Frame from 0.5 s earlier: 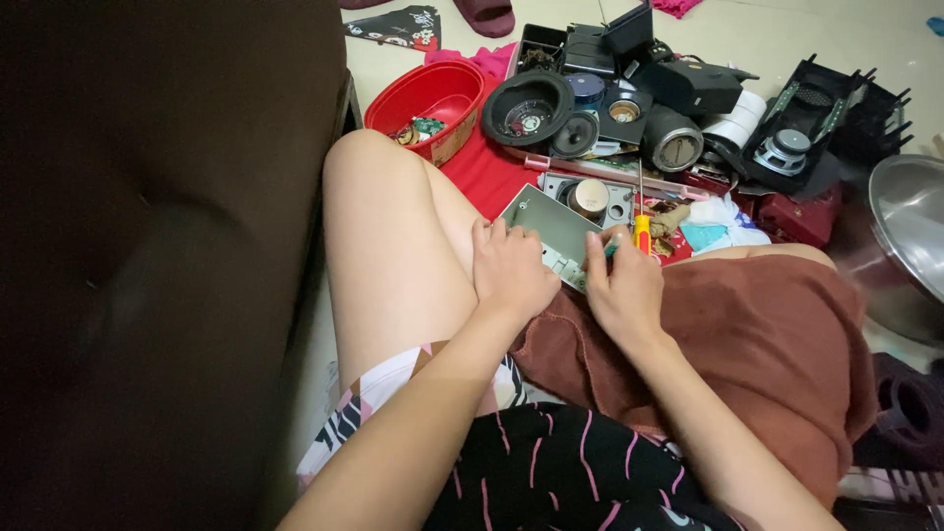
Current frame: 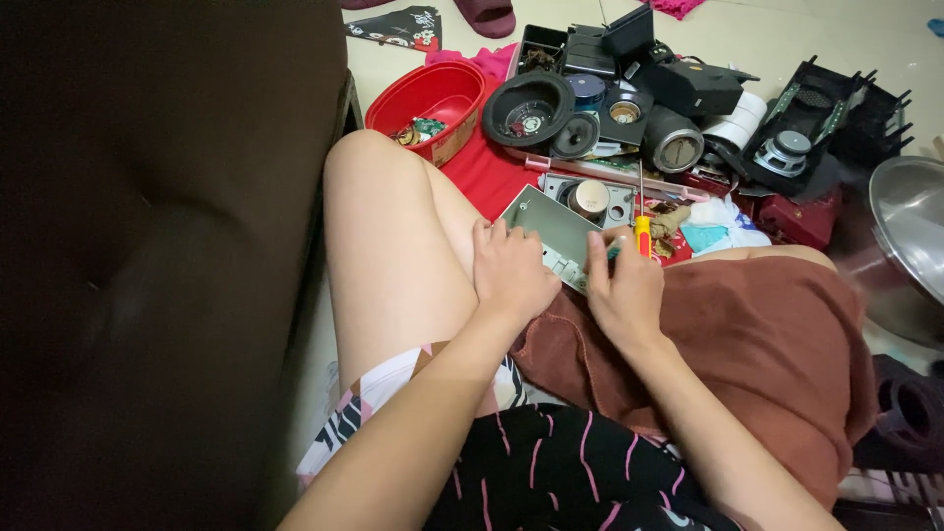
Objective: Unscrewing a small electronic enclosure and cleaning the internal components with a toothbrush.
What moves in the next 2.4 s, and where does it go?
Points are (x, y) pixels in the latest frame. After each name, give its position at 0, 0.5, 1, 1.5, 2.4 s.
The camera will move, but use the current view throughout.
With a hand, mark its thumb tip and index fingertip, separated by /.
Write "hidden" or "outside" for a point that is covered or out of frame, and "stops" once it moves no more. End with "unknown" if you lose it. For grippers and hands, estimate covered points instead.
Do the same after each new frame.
small teal-handled screwdriver: (611, 252) (610, 250) (620, 249) (630, 260) (595, 280)
right hand: (594, 236)/(598, 246) (590, 236)/(599, 248) (610, 227)/(603, 246) (620, 221)/(597, 255) (571, 246)/(574, 281)

